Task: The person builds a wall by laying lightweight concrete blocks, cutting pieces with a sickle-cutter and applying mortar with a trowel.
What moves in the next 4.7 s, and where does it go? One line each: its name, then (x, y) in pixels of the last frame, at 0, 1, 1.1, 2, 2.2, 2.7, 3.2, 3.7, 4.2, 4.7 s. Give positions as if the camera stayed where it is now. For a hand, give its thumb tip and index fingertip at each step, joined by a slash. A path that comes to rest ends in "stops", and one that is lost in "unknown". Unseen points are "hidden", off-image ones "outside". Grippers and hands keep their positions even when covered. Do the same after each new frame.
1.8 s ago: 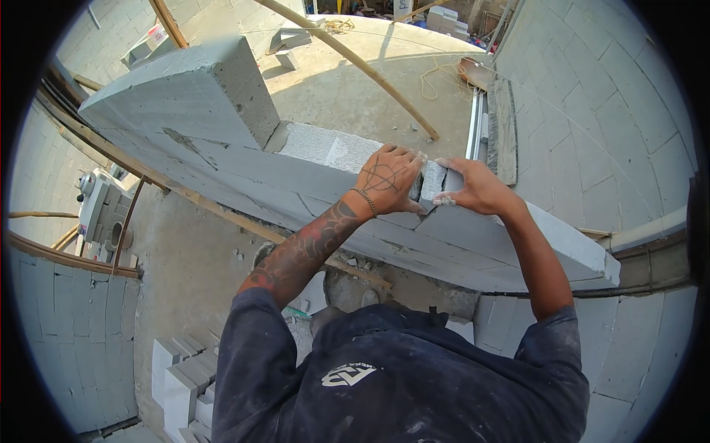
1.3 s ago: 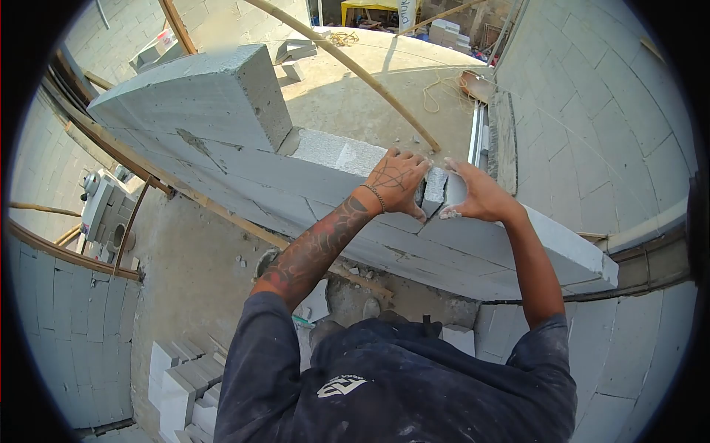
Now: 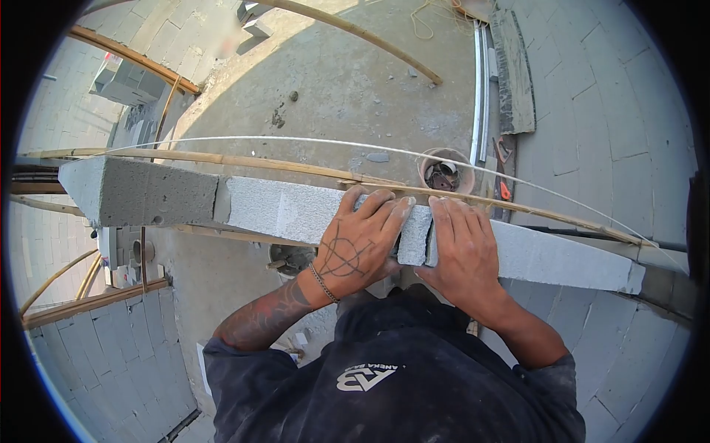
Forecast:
green-handled hammer: (304, 342) (304, 342) (304, 342) (300, 283) (298, 289) (300, 311) (439, 363) (446, 298) (449, 326) (420, 329)
left hand: (395, 261)/(408, 204) (336, 299)/(319, 284) (328, 303)/(323, 308) (311, 281)/(312, 287) (308, 289)/(313, 292) (322, 344)/(319, 330) (405, 259)/(403, 194) (401, 257)/(396, 214) (393, 260)/(409, 198) (411, 251)/(423, 200)
right hand: (427, 266)/(436, 201) (392, 307)/(398, 283) (366, 338)/(366, 327) (386, 311)/(398, 311) (405, 315)/(408, 309) (295, 332)/(295, 315) (459, 334)/(479, 306) (466, 294)/(475, 259) (464, 322)/(477, 290) (407, 319)/(419, 310)

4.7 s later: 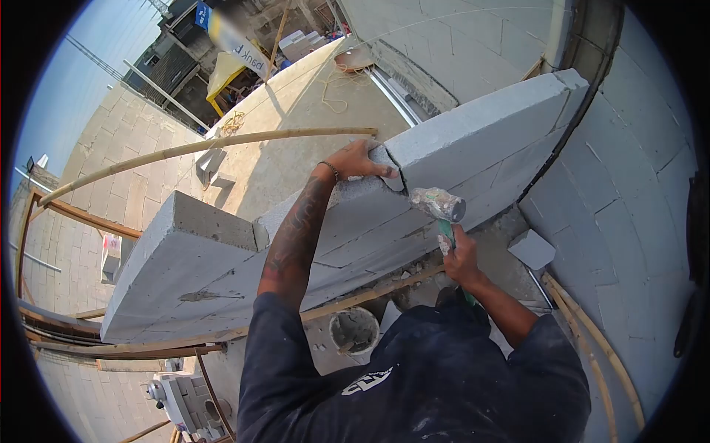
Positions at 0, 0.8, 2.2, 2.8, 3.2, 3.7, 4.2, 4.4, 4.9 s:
green-handled hammer: (443, 218) (422, 222) (371, 130) (484, 198) (467, 218) (508, 235) (499, 229) (479, 212) (371, 129)
left hand: (391, 178)/(381, 157) (393, 182)/(377, 151) (390, 191)/(368, 160) (383, 201)/(345, 158) (393, 189)/(367, 157) (396, 193)/(372, 166) (397, 197)/(367, 158) (398, 193)/(351, 149) (389, 186)/(366, 154)
right hand: (442, 241)/(444, 228) (410, 236)/(415, 223) (426, 163)/(422, 150) (488, 231)/(489, 221) (491, 248)/(483, 238) (516, 259)/(512, 252) (511, 255)/(506, 246) (508, 238)/(503, 231) (441, 148)/(427, 130)

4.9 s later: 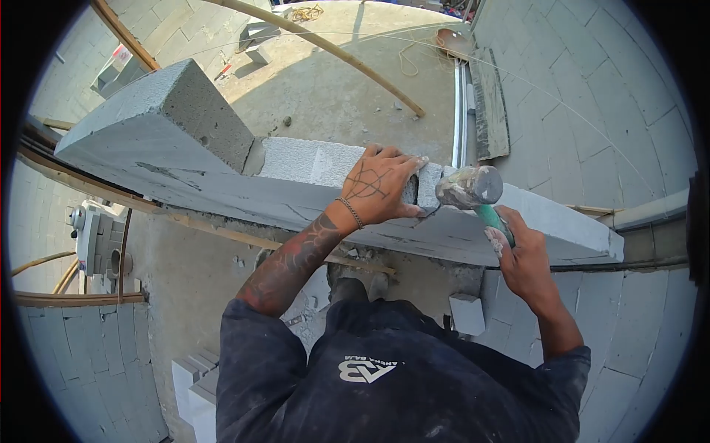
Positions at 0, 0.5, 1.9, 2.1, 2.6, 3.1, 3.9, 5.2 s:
green-handled hammer: (481, 204) (461, 182) (345, 288) stops
wooden-handled mortar trowel: hidden hidden (263, 283) (265, 277) (283, 285) (285, 277) (272, 284) (311, 156)
left hand: (417, 209)/(421, 161) (416, 214)/(414, 171) (338, 381)/(322, 383) (330, 381)/(318, 384) (329, 384)/(317, 385) (295, 340)/(289, 338) (292, 311)/(283, 305) (301, 336)/(296, 332)
right hand: (494, 231)/(498, 206) (458, 241)/(467, 226) (283, 308)/(280, 297) (255, 274)/(262, 270) (291, 290)/(294, 285) (296, 277)/(295, 272) (288, 295)/(289, 285) (418, 207)/(400, 167)

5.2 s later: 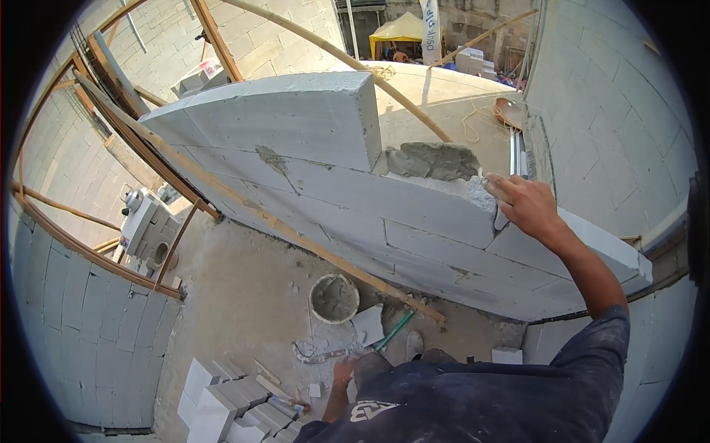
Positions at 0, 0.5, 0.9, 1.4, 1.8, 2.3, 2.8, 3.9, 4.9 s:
wooden-handled mortar trowel: (438, 163) (489, 174) (465, 182) (349, 280) (338, 300) (327, 311) (319, 303) (533, 202) (330, 291)
left hand: (353, 358)/(347, 355) (334, 361)/(331, 361) (349, 345)/(343, 346) (343, 368)/(333, 375) (356, 361)/(333, 367) (353, 360)/(333, 365) (356, 360)/(337, 368) (357, 349)/(351, 346) (363, 356)/(347, 358)
right hand: (506, 204)/(495, 176) (540, 230)/(537, 202) (513, 239)/(510, 214) (390, 313)/(382, 292) (348, 305)/(348, 302) (339, 314)/(340, 311) (349, 315)/(344, 308) (575, 245)/(577, 221) (355, 302)/(355, 294)

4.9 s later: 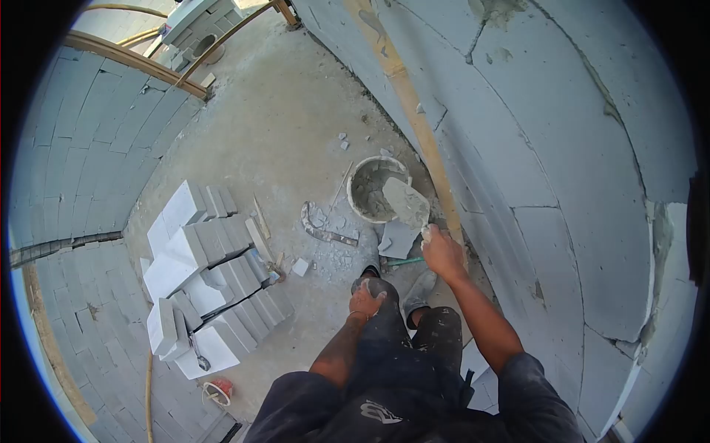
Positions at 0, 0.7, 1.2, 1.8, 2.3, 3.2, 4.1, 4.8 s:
wooden-handled mortar trowel: (407, 206) (369, 199) (380, 201) (644, 375) (632, 383) (586, 421) (691, 234) (670, 276)
left hand: (385, 294)/(364, 280) (366, 290)/(348, 277) (371, 295)/(351, 279) (418, 285)/(406, 268) (432, 305)/(419, 290) (405, 272)/(404, 256) (359, 200)/(350, 198) (349, 213)/(359, 207)
right hand: (429, 244)/(434, 232) (385, 214)/(385, 211) (405, 235)/(407, 221) (612, 425)/(627, 416) (604, 425)/(618, 420) (554, 433)/(562, 436) unknown

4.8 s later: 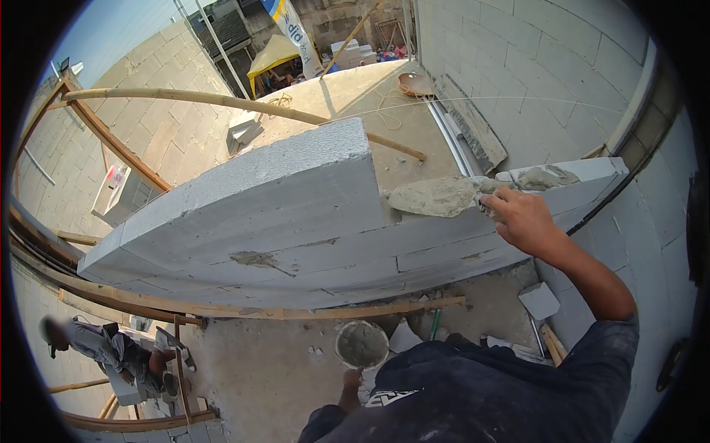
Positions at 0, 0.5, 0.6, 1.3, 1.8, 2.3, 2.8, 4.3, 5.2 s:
wooden-handled mortar trowel: (439, 197) (496, 213) (503, 207) (507, 212) (457, 219) (454, 241) (446, 222) (446, 209) (575, 190)
left hand: (362, 376)/(362, 368) (352, 331)/(344, 331) (353, 338)/(346, 334) (346, 368)/(346, 354) (353, 359)/(360, 348) (358, 363)/(359, 355) (362, 361)/(355, 361) (355, 358)/(360, 346) (353, 356)/(355, 343)
right hand: (502, 223)/(486, 199) (523, 262)/(523, 239) (521, 262)/(526, 238) (496, 276)/(514, 255) (463, 281)/(476, 257) (461, 305)/(472, 281) (481, 274)/(487, 246) (470, 251)/(471, 234) (592, 225)/(592, 216)

